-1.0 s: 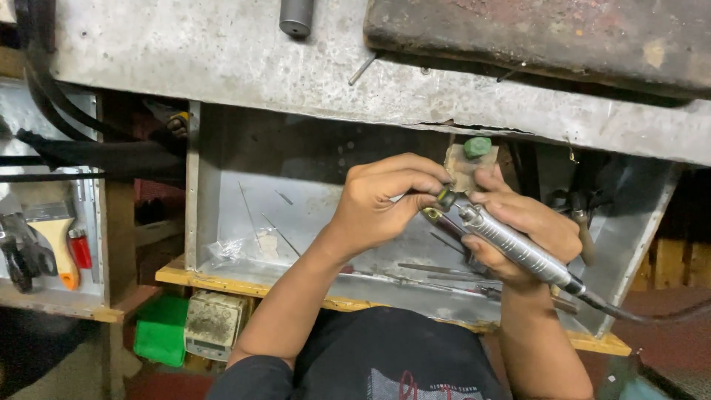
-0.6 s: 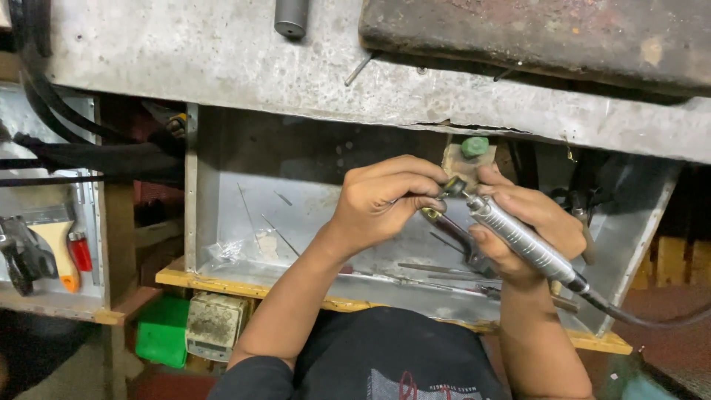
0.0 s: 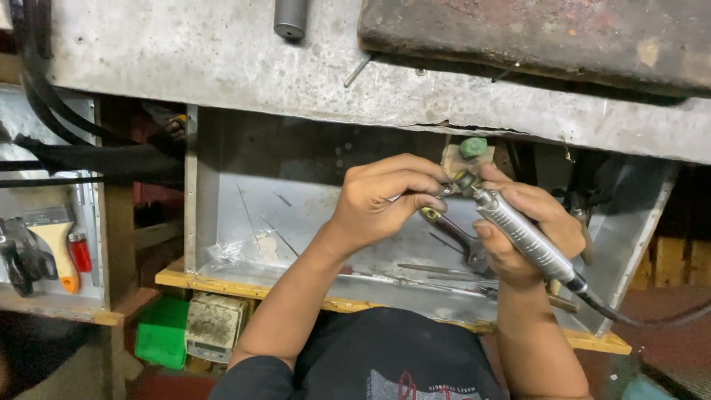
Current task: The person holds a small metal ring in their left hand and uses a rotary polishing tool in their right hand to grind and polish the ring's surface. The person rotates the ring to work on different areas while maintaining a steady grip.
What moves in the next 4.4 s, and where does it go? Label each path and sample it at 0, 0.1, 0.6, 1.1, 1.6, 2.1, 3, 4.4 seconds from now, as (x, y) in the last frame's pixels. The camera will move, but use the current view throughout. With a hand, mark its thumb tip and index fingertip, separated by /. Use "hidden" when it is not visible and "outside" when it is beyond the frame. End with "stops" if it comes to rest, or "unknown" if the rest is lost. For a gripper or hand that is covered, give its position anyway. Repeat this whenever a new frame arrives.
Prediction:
silver rotary polishing tool: (523, 236) (522, 236) (509, 244) (521, 241) (525, 235) (509, 238) (509, 244) (500, 242)
left hand: (446, 195)/(438, 198) (449, 195)/(439, 197) (447, 190)/(441, 195) (450, 194)/(442, 197) (448, 198)/(441, 201) (449, 195)/(443, 198) (443, 187)/(438, 197) (443, 178)/(438, 198)
right hand: (475, 224)/(504, 197) (471, 225)/(501, 199) (460, 242)/(487, 206) (470, 233)/(501, 202) (480, 220)/(509, 195) (461, 224)/(493, 199) (457, 238)/(479, 208) (451, 230)/(476, 205)

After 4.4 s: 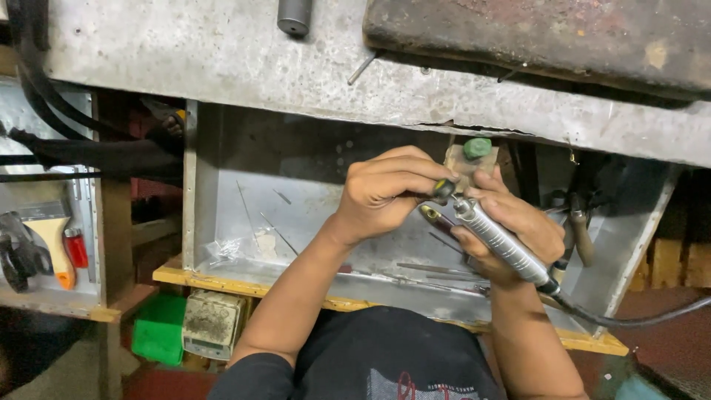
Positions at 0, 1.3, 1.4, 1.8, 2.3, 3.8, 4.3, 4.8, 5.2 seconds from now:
silver rotary polishing tool: (502, 242) (524, 241) (519, 241) (520, 242) (511, 243) (496, 249) (485, 250) (486, 251) (493, 251)
left hand: (447, 178)/(442, 198) (433, 174)/(441, 198) (431, 172)/(441, 197) (435, 173)/(444, 197) (434, 173)/(443, 197) (443, 186)/(420, 163) stops
right hand: (453, 230)/(479, 205) (473, 237)/(500, 207) (467, 237)/(493, 210) (470, 241)/(493, 207) (460, 238)/(483, 212) (446, 229)/(476, 211) (441, 231)/(469, 213) (441, 229)/(470, 213) (444, 230)/(474, 210)

